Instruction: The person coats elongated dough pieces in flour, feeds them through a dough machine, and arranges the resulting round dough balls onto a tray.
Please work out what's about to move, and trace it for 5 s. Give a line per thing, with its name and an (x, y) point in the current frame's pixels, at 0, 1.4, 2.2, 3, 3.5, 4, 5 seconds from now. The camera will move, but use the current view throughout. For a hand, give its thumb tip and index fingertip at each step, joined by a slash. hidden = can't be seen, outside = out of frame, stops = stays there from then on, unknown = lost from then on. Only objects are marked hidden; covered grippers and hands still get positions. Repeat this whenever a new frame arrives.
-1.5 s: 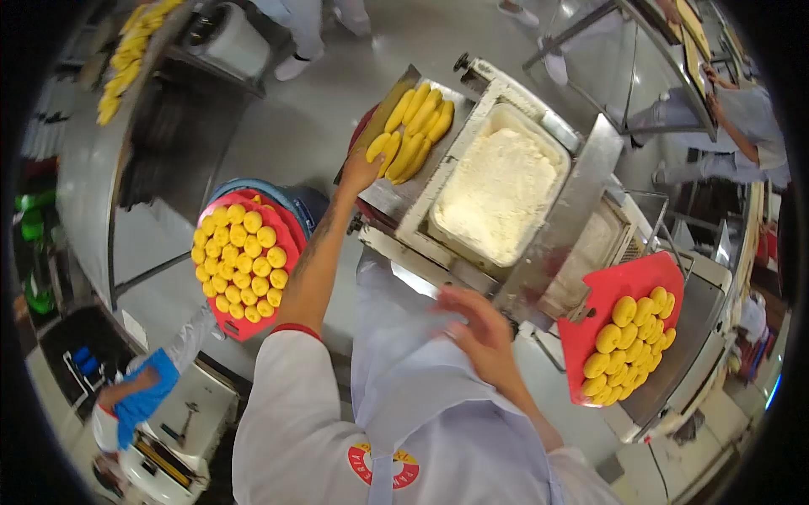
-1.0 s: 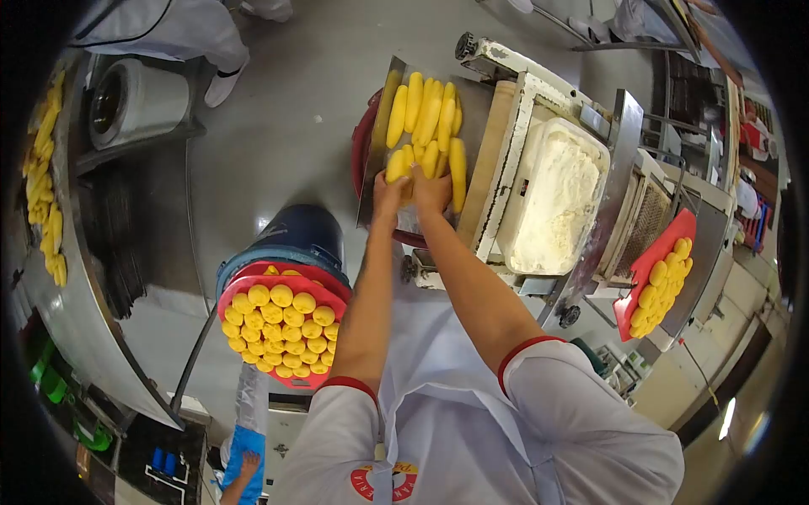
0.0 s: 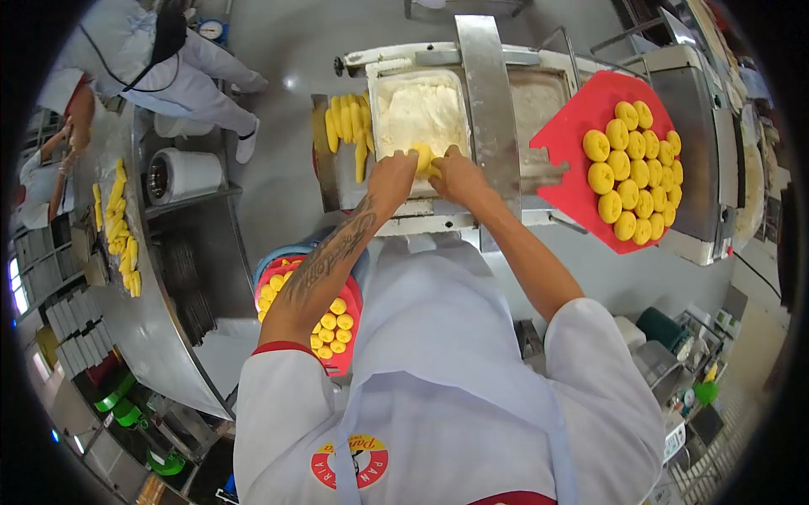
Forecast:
bunch of yellow dough sticks: (416, 157) (86, 299) hidden hidden hidden hidden hidden
bunch of yellow dough sticks: (431, 167) (61, 332) hidden hidden hidden hidden hidden
bunch of yellow dough sticks: (338, 121) hidden (320, 124) (312, 132) (330, 93) (382, 115) (240, 232)
bunch of yellow dough sticks: (359, 120) hidden (334, 115) (330, 114) (411, 82) (428, 116) (356, 174)
yellow dough stick: hidden hidden hidden hidden hidden (394, 165) (372, 152)
left hand: (399, 167)/(409, 147) (97, 321)/(97, 299) (320, 132)/(313, 140) (309, 125)/(318, 126) (343, 114)/(327, 95) (393, 143)/(379, 128) (232, 253)/(239, 237)
right hand: (435, 171)/(440, 156) (67, 248)/(84, 239) (300, 141)/(315, 121) (310, 124)/(331, 112) (391, 112)/(415, 77) (437, 146)/(436, 123) (368, 161)/(365, 151)

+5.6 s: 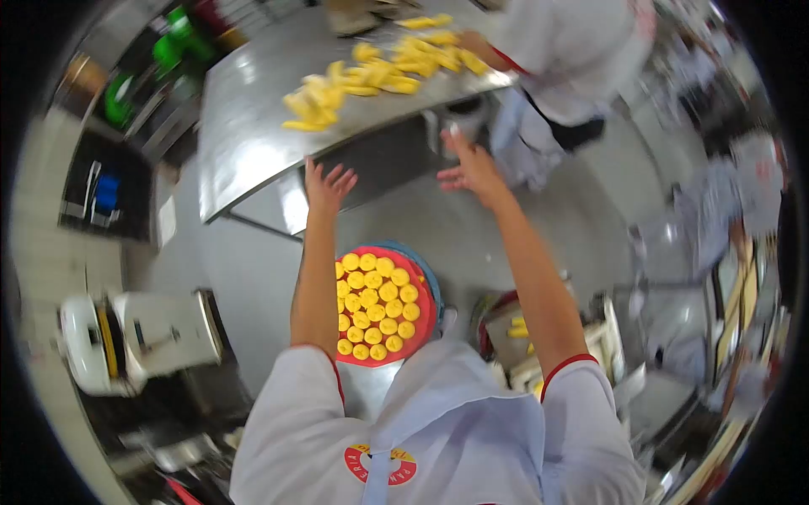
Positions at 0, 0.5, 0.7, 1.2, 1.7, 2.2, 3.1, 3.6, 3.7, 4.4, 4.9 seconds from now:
small bunch of yellow dough sticks: (520, 328) (520, 328) (534, 314) (540, 314) (605, 370) (583, 387) hidden hidden hidden hidden hidden
yellow dough stick: (548, 375) (548, 375) (548, 375) (549, 372) (565, 380) (569, 393) hidden hidden hidden hidden hidden
yellow dough ball: hidden hidden hidden hidden hidden hidden hidden (619, 485) (619, 485) (619, 485) (635, 504)
yellow dough ball: hidden hidden hidden hidden hidden hidden hidden (620, 478) (620, 478) (613, 476) outside
left hand: (315, 162)/(329, 170) (531, 321)/(538, 299) (524, 323)/(525, 304) (537, 324)/(533, 310) (593, 369)/(608, 350) (571, 390)/(577, 382) (377, 134)/(363, 123) (528, 405)/(535, 399) (549, 453)/(556, 448) (623, 474)/(627, 461) (635, 504)/(642, 495)
right hand: (457, 138)/(453, 145) (516, 341)/(530, 337) (547, 340)/(570, 340) (545, 368)/(560, 374) (571, 393)/(573, 389) (574, 405)/(572, 403) (465, 167)/(474, 138) (562, 439)/(560, 436) (575, 477)/(574, 474) (621, 499)/(630, 496) unknown

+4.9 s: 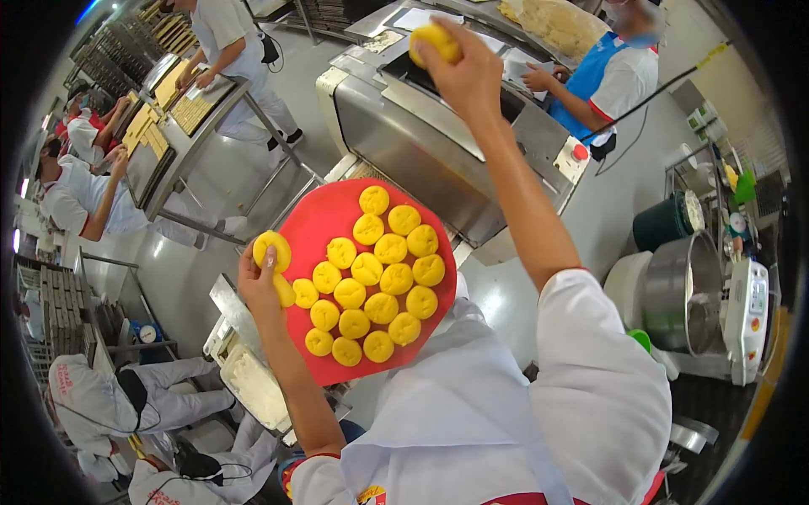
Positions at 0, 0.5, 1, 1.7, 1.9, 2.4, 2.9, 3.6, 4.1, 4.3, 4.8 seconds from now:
yellow dough ball: (434, 44) (471, 76) hidden hidden hidden hidden hidden hidden hidden hidden hidden
yellow dough ball: (271, 250) (497, 25) (512, 93) hidden hidden hidden hidden hidden hidden hidden hidden
yellow dough ball: (283, 290) (421, 148) (488, 16) hidden hidden hidden hidden hidden hidden hidden hidden
yellow dough ball: (374, 199) (374, 199) (374, 199) (364, 233) (353, 212) (433, 77) hidden hidden hidden hidden hidden
yellow dough ball: (368, 229) (368, 229) (368, 229) (368, 229) (341, 249) (363, 123) hidden hidden hidden hidden hidden
yellow dough ball: (341, 251) hidden hidden (281, 273) (293, 255) (332, 199) (435, 145) hidden hidden hidden hidden
yellow dough ball: (403, 220) (403, 220) (403, 220) (403, 220) (403, 220) (403, 220) (403, 220) (403, 220) (393, 223) (400, 225) (527, 24)
yellow dough ball: (326, 276) (326, 276) (326, 276) (326, 276) (326, 276) (326, 276) (326, 276) (326, 276) (328, 274) (326, 270) (344, 289)
yellow dough ball: (303, 293) (303, 293) (303, 293) (303, 293) (303, 293) (303, 293) (303, 293) (293, 301) (318, 306) (331, 309) (367, 316)
left hand: (274, 246)/(263, 236) (377, 117)/(394, 116) (404, 116)/(384, 106) (278, 243)/(278, 238) (349, 254)/(327, 236) (311, 144)/(323, 139) (394, 135)/(405, 126) (288, 302)/(280, 294) (332, 279)/(308, 268) (328, 271)/(305, 257) (346, 291)/(334, 281)
right hand: (412, 60)/(427, 34) (485, 36)/(478, 9) (479, 38)/(471, 14) (363, 228)/(359, 202) (355, 209)/(351, 187) (431, 56)/(432, 24) (467, 128)/(457, 91) (396, 152)/(393, 132) (401, 233)/(391, 202) (401, 238)/(398, 213) (520, 21)/(513, 10)

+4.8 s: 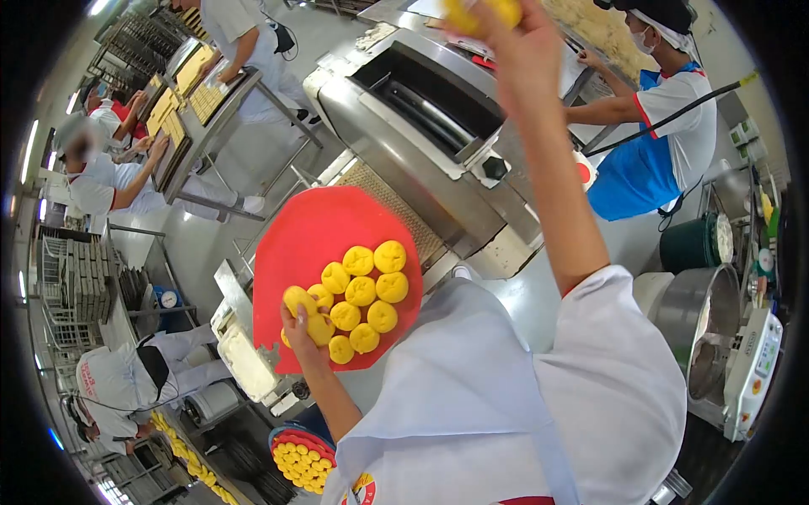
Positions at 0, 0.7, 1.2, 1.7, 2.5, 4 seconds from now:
yellow dough ball: (480, 10) (413, 92) hidden hidden hidden hidden
yellow dough ball: (298, 302) (447, 46) (430, 134) hidden hidden hidden
yellow dough ball: (317, 328) (372, 206) (431, 16) hidden hidden hidden
yellow dough ball: (319, 297) (319, 297) (319, 297) (319, 297) (301, 193) hidden
yellow dough ball: (297, 313) (297, 313) (297, 313) (297, 313) (293, 337) hidden
yellow dough ball: (291, 335) (291, 335) (291, 335) (290, 332) hidden (404, 28)
left hand: (299, 305)/(294, 291) (377, 162)/(349, 141) (303, 192)/(287, 168) (298, 314)/(284, 317) (300, 336)/(284, 331) (310, 309)/(282, 301)
right hand: (453, 11)/outside (425, 66)/(421, 36) (398, 37)/(414, 4) (323, 269)/(316, 241) (296, 192)/(295, 162) (408, 49)/(416, 18)

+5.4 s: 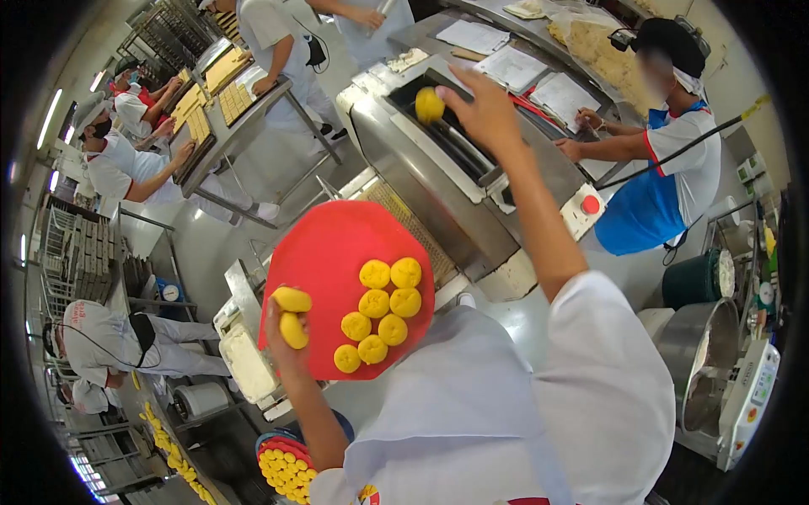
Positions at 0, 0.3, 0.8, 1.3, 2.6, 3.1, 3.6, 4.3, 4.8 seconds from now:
yellow dough ball: (430, 105) (442, 121) hidden hidden hidden hidden hidden hidden hidden
yellow dough ball: (292, 299) (420, 183) (466, 151) hidden hidden hidden hidden hidden hidden
yellow dough ball: (293, 330) (392, 272) (419, 176) hidden hidden hidden hidden hidden hidden
yellow dough ball: (406, 273) (406, 273) (406, 273) (406, 273) (462, 141) hidden hidden hidden hidden
yellow dough ball: (404, 302) (404, 302) (404, 302) (404, 302) (404, 302) (387, 258) (481, 31) hidden hidden
yellow dough ball: (374, 303) (374, 303) (374, 303) (374, 303) hidden (375, 301) (359, 306) (456, 175) hidden
yellow dough ball: (348, 359) (348, 359) (348, 359) (348, 359) (348, 359) (348, 359) (348, 359) (348, 359) (309, 368)
left hand: (269, 302)/(285, 287) (357, 229)/(370, 208) (381, 214)/(371, 181) (374, 283)/(361, 264) (407, 261)/(391, 236) (380, 265)/(376, 255) (337, 290)/(351, 286) (400, 338)/(394, 323) (308, 364)/(298, 353)
right hand: (437, 98)/(446, 74) (419, 180)/(413, 148) (425, 183)/(424, 140) (392, 239)/(398, 213) (457, 151)/(457, 116) (400, 256)/(396, 215) (460, 46)/(478, 18) (455, 168)/(456, 148) (347, 334)/(345, 314)

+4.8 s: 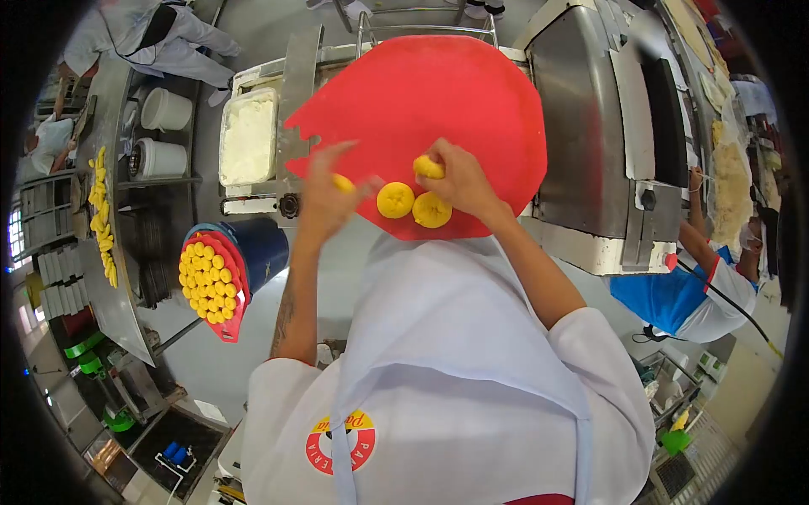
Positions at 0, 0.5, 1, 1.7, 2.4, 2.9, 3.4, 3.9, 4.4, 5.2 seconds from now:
yellow dough ball: (429, 168) (764, 198) (690, 122) hidden hidden hidden hidden hidden hidden hidden
yellow dough ball: (432, 210) (428, 208) (577, 174) (706, 176) hidden hidden hidden hidden hidden hidden
yellow dough ball: (396, 199) (440, 190) (518, 176) (647, 198) (709, 124) hidden hidden hidden hidden hidden
yellow dough ball: (341, 184) hidden hidden (622, 241) (625, 157) (714, 149) hidden hidden hidden hidden
left hand: (355, 180)/(348, 159) (441, 223)/(439, 188) (572, 197)/(573, 152) (662, 213)/(672, 153) (621, 138)/(609, 107) (506, 161)/(500, 152) (423, 187)/(428, 172) (256, 219)/(264, 210) (205, 165)/(204, 166) (219, 168)/(223, 170)
right hand: (424, 176)/(435, 153) (759, 184)/(772, 188) (601, 189)/(595, 148) (677, 194)/(678, 170) (649, 172)/(662, 134) (730, 165)/(740, 154) (664, 232)/(659, 219) (363, 198)/(372, 188) (192, 195)/(192, 184) (231, 119)/(235, 110)

